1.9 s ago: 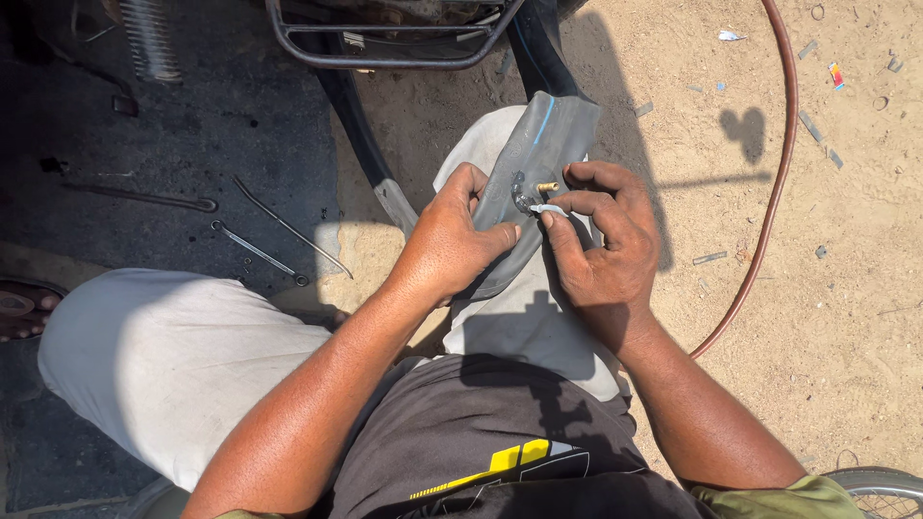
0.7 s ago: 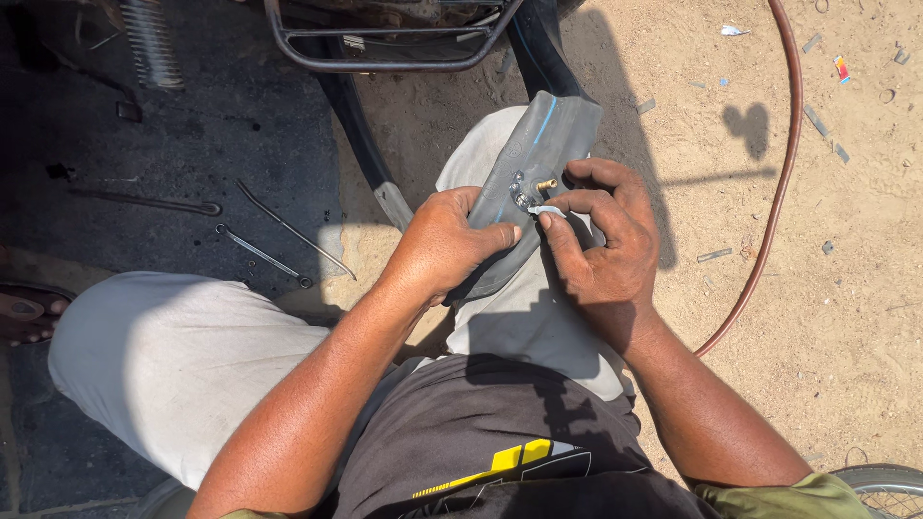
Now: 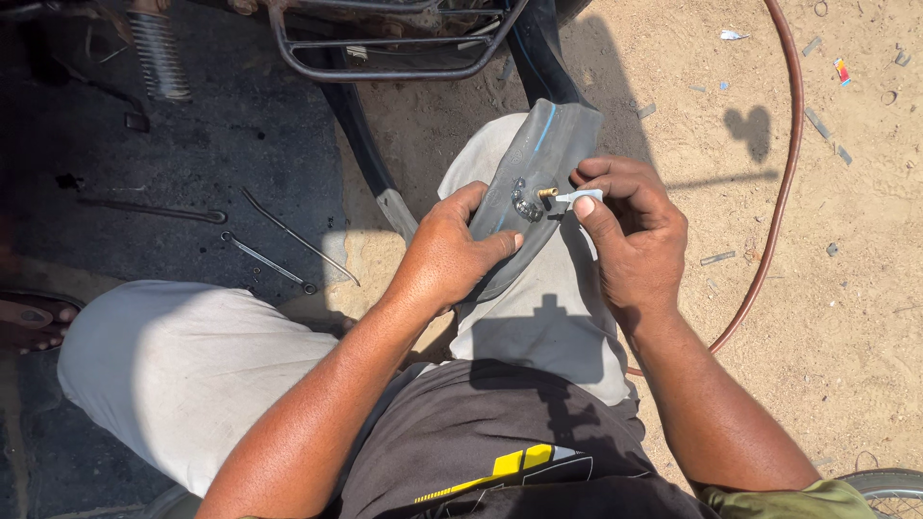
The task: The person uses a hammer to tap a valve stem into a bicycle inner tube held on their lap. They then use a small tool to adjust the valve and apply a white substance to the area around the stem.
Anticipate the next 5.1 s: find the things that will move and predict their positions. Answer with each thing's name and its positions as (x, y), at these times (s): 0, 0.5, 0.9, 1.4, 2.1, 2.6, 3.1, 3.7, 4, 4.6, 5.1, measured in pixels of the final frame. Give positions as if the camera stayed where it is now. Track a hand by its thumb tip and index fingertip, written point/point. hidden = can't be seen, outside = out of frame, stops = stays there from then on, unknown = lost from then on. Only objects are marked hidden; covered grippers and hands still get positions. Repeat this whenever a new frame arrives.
gray rubber inner tube with brass valve: (529, 192) (520, 194) (517, 193) (513, 193) (510, 192) (508, 192) (508, 190) (532, 189) stops
small white glue tube: (581, 196) (547, 166) (536, 169) (535, 169) (530, 177) (527, 174) (529, 175) (597, 135) (619, 156) (561, 206) (579, 196)
right hand: (575, 203)/(581, 196) (548, 171)/(556, 162) (538, 176)/(547, 166) (536, 177)/(546, 165) (531, 192)/(542, 181) (524, 187)/(538, 176) (532, 190)/(545, 177) (596, 142)/(596, 133) (623, 156)/(619, 156) (560, 213)/(566, 206) (577, 201)/(580, 198)

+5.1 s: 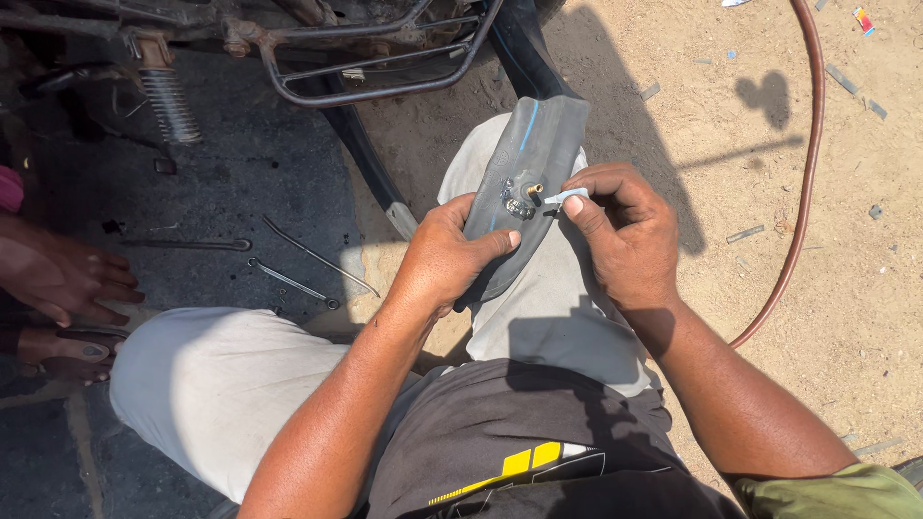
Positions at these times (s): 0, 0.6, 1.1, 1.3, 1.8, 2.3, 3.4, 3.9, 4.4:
gray rubber inner tube with brass valve: (525, 190) (525, 193) (525, 192) (525, 193) (496, 189) stops
small white glue tube: (568, 196) (587, 164) (612, 149) (613, 123) (519, 216) (288, 232) (316, 214) (379, 233) (429, 261)
left hand: (517, 241)/(507, 214) (520, 245)/(502, 207) (519, 244)/(490, 216) (520, 245)/(479, 211) (511, 264)/(487, 213) (302, 241)/(296, 229) (325, 225)/(322, 217) (378, 248)/(380, 230) (423, 273)/(423, 257)
right hand: (566, 201)/(569, 197) (597, 168)/(589, 167) (627, 153)/(626, 145) (623, 137)/(620, 126) (531, 231)/(531, 216) (556, 250)/(577, 229) (520, 266)/(527, 250) (482, 253)/(485, 241) (449, 284)/(440, 249)

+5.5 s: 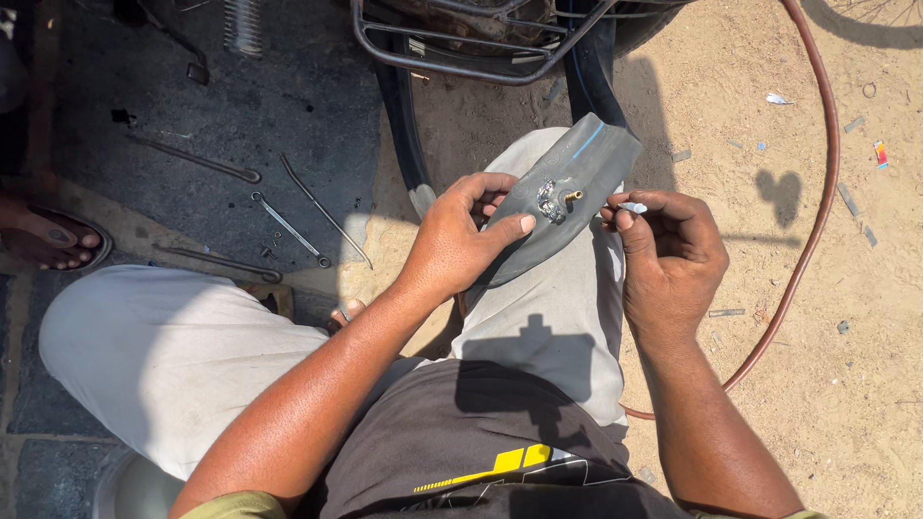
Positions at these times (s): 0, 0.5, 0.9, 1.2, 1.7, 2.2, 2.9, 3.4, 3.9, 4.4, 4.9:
small white glue tube: (633, 208) (623, 200) (619, 196) (619, 215) (541, 273) (491, 267) (500, 266) (498, 270) (506, 267) (552, 280) (639, 189)
left hand: (533, 222)/(514, 181) (545, 252)/(536, 191) (544, 257)/(547, 181) (537, 257)/(516, 175) (546, 296)/(543, 260) (497, 278)/(495, 263) (499, 280)/(500, 263) (498, 281)/(501, 263) (500, 276)/(503, 257) (524, 284)/(517, 262) (542, 233)/(515, 191)
right hand: (622, 212)/(635, 201) (616, 203)/(629, 195) (611, 200)/(622, 189) (605, 222)/(617, 212) (552, 287)/(578, 261) (682, 302)/(728, 281) unknown

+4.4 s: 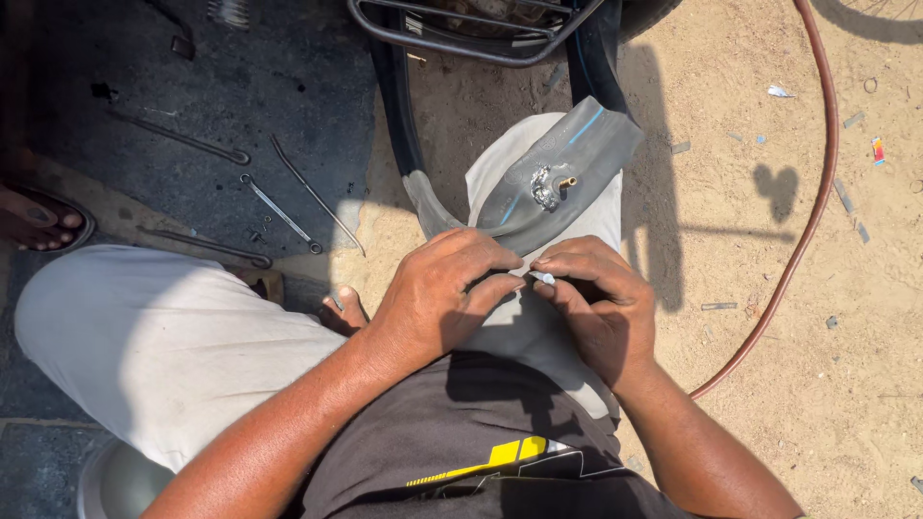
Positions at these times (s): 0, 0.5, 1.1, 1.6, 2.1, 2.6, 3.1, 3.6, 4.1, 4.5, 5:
gray rubber inner tube with brass valve: (551, 185) (548, 188) (553, 190) (548, 192) (530, 200) (528, 199) (528, 196) (537, 192) stops
small white glue tube: (542, 277) (632, 186) (598, 164) (570, 181) (555, 184) (551, 189) (553, 184) (564, 176) stops
left hand: (514, 281)/(506, 258) (533, 229)/(507, 185) (533, 241)/(538, 159) (534, 249)/(541, 163) (531, 251)/(539, 170) (533, 250)/(539, 169) stops
right hand: (542, 282)/(544, 263) (625, 194)/(632, 178) (597, 173)/(606, 158) (577, 185)/(584, 180) (560, 188)/(572, 182) (559, 191)/(571, 188) (561, 191)/(571, 187) (569, 181)/(579, 181) (570, 183)/(577, 183) (574, 181)/(585, 181) (570, 179)/(583, 178)

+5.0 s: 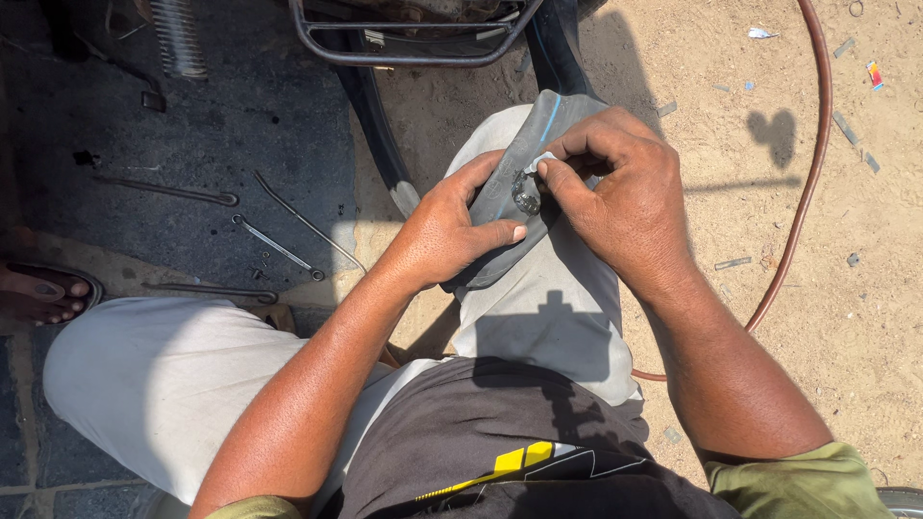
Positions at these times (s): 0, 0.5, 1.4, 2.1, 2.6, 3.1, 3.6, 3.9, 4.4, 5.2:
small white glue tube: (539, 161) (542, 162) (531, 176) (539, 181) (537, 186) (534, 175) (541, 164) (553, 158) (584, 184) (545, 201)
left hand: (527, 238)/(518, 155) (527, 239)/(517, 157) (526, 238)/(519, 156) (527, 236)/(519, 156) (529, 234)/(507, 189) (530, 236)/(508, 189) (529, 236)/(507, 188) (530, 235)/(509, 188) (528, 234)/(517, 203) (532, 232)/(518, 188)
right hand: (548, 167)/(561, 163) (549, 167)/(560, 165) (538, 181)/(544, 176) (544, 188)/(549, 180) (541, 195)/(550, 183) (540, 183)/(547, 176) (548, 172)/(558, 168) (561, 163)/(571, 163) (584, 190)/(594, 185) (552, 213)/(559, 200)

